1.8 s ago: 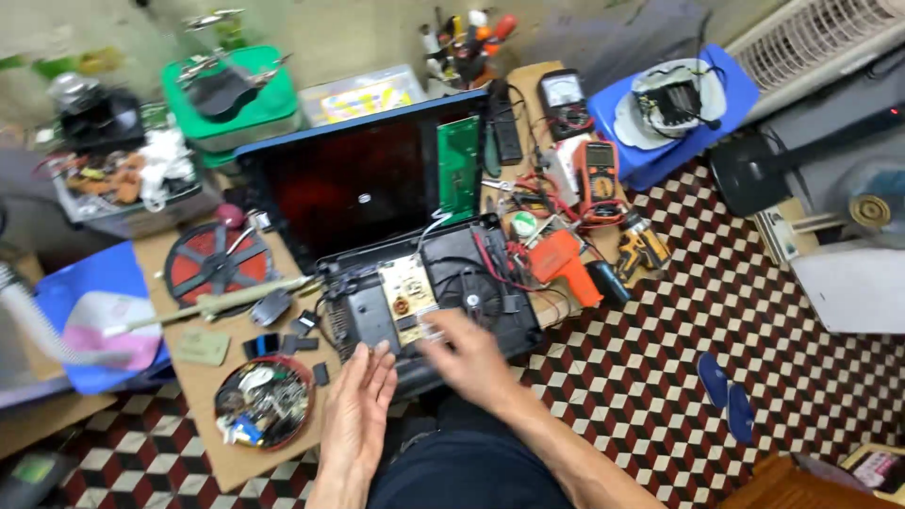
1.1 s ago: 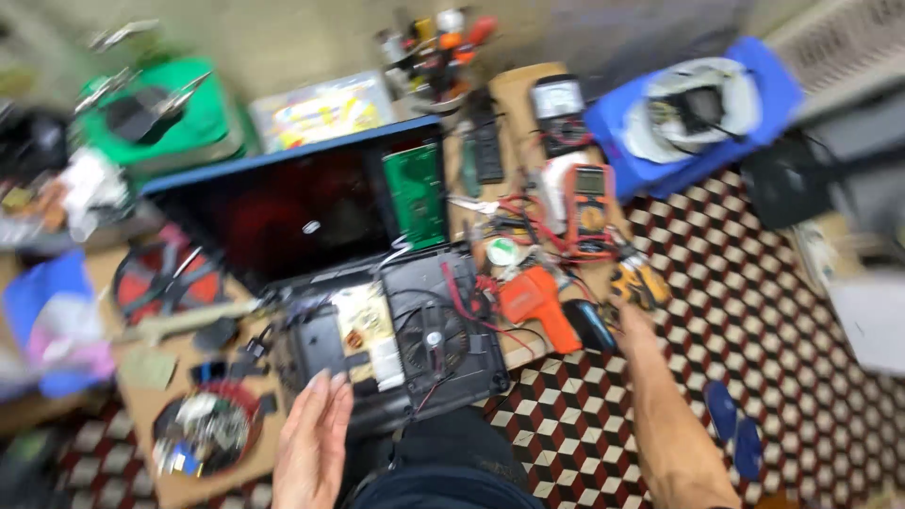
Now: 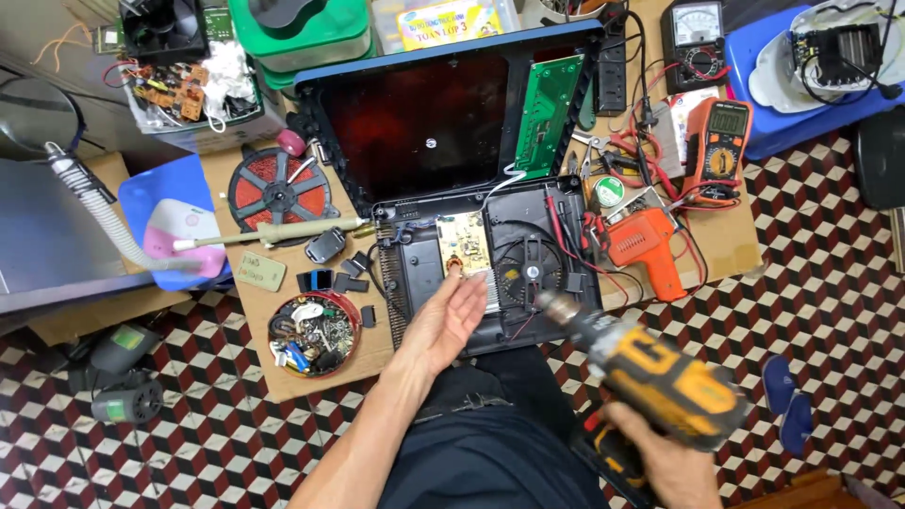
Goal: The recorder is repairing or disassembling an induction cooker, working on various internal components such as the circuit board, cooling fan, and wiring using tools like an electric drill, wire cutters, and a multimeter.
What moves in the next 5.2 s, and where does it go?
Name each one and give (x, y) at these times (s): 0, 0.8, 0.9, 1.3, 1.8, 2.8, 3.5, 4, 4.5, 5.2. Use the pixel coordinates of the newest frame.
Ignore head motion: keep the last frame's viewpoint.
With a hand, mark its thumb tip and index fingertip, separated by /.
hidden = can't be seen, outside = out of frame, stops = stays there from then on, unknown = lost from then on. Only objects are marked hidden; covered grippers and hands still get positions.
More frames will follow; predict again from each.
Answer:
yellow and black cordless drill: (658, 385) (614, 397) (610, 405) (544, 433) (534, 414) (520, 368) (524, 348) (523, 341) (516, 330) (757, 303)
left hand: (454, 271)/(466, 275) (461, 286)/(474, 293) (463, 292)/(476, 297) (471, 318)/(476, 323) (485, 322)/(489, 315) (480, 325)/(484, 314) (458, 333)/(459, 313) (451, 333)/(449, 311) (460, 327)/(455, 306) (461, 322)/(443, 307)
right hand: (615, 410)/(622, 380) (584, 433)/(586, 408) (579, 442)/(587, 406) (573, 469)/(573, 413) (536, 438)/(544, 412) (540, 401)/(537, 341) (534, 379)/(538, 349) (529, 377)/(533, 334) (534, 360)/(521, 309) (736, 339)/(729, 321)

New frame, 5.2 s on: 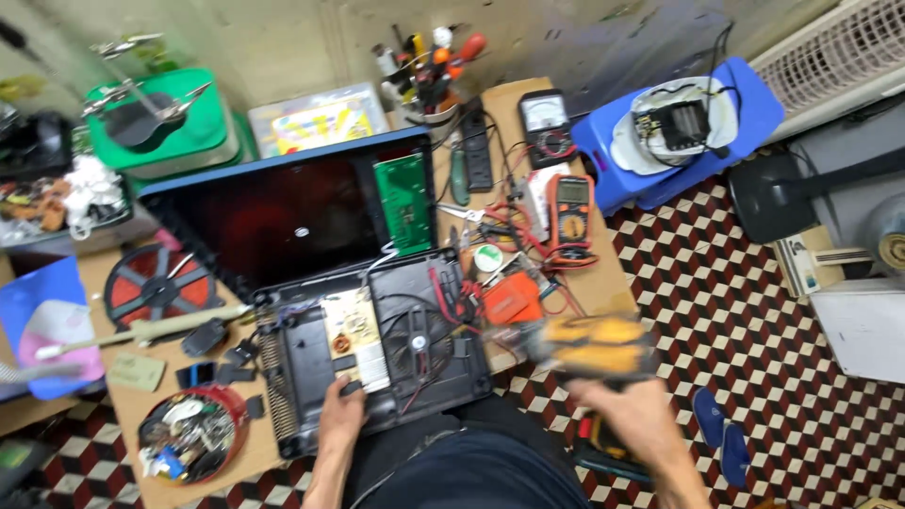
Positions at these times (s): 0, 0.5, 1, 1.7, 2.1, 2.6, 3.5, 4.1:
yellow and black cordless drill: (591, 351) (630, 280) (607, 265) (622, 273) stops
red and black multimeter probes: (440, 294) (440, 294) (440, 294) (441, 290) (441, 288) (438, 281) (517, 233) (520, 254)
left hand: (362, 394)/(347, 380) (354, 411)/(320, 403) (311, 404)/(301, 397) (154, 169)/(126, 170) (152, 172)/(151, 186) (153, 187)/(152, 189) (442, 275)/(434, 260) (380, 300)/(372, 300)
right hand: (578, 387)/(576, 369) (629, 279)/(606, 287) (610, 280)/(612, 278) (449, 285)/(489, 276) (500, 259)/(503, 253) (436, 291)/(452, 288) (511, 232)/(526, 222) (432, 259)/(440, 254)

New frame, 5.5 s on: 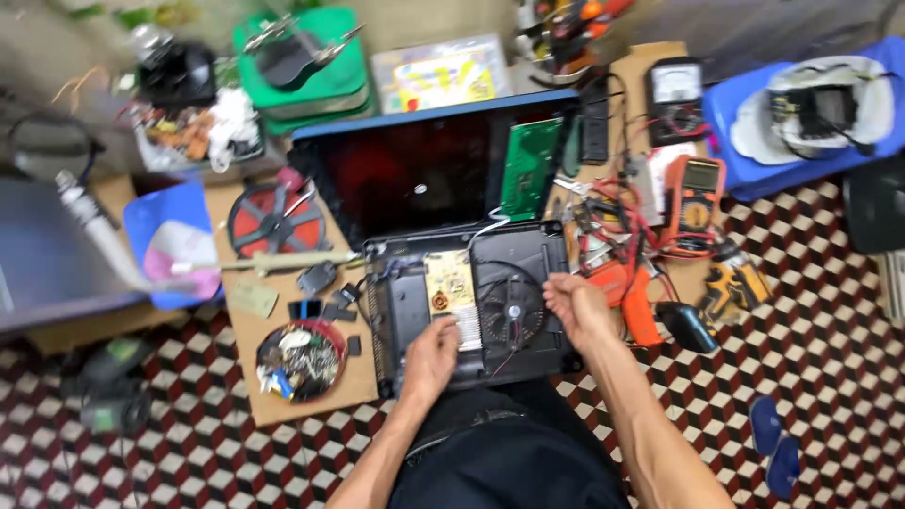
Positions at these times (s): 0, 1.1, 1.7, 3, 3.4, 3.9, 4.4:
yellow and black cordless drill: (735, 280) (735, 280) (728, 283) (595, 401) (588, 405) (585, 405) (541, 400)
left hand: (457, 331)/(454, 319) (512, 361)/(500, 357) (510, 352)/(499, 348) (500, 359)/(491, 348) stops
right hand: (559, 282)/(549, 277) (611, 289)/(607, 280) (694, 295)/(702, 293) (579, 428)/(580, 405) (573, 431)/(574, 408) (573, 437)/(575, 423) (547, 432)/(549, 362)

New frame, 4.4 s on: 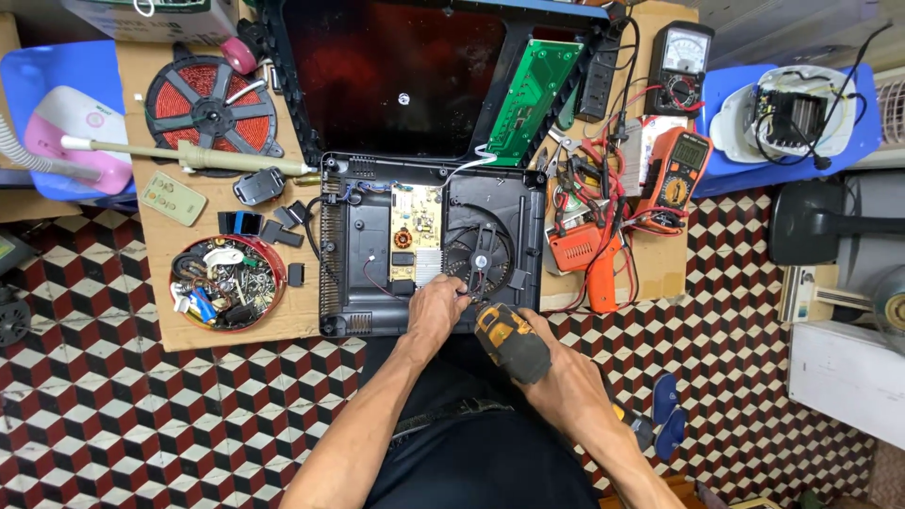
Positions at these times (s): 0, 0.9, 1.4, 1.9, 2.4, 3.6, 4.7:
yellow and black cordless drill: (512, 341) (539, 346) (587, 306) (571, 255) (573, 254) (545, 228) (577, 230)
left hand: (468, 302)/(462, 289) (475, 305)/(477, 296) (474, 303)/(474, 302) (477, 289)/(471, 285) (472, 261)/(472, 256) (482, 229)/(488, 217) (486, 220)/(489, 217)
right hand: (515, 372)/(526, 304) (518, 369)/(526, 346) (552, 329)/(559, 300) (539, 281)/(544, 274) (538, 281)/(542, 272) (526, 260)/(534, 234) (538, 257)/(547, 236)

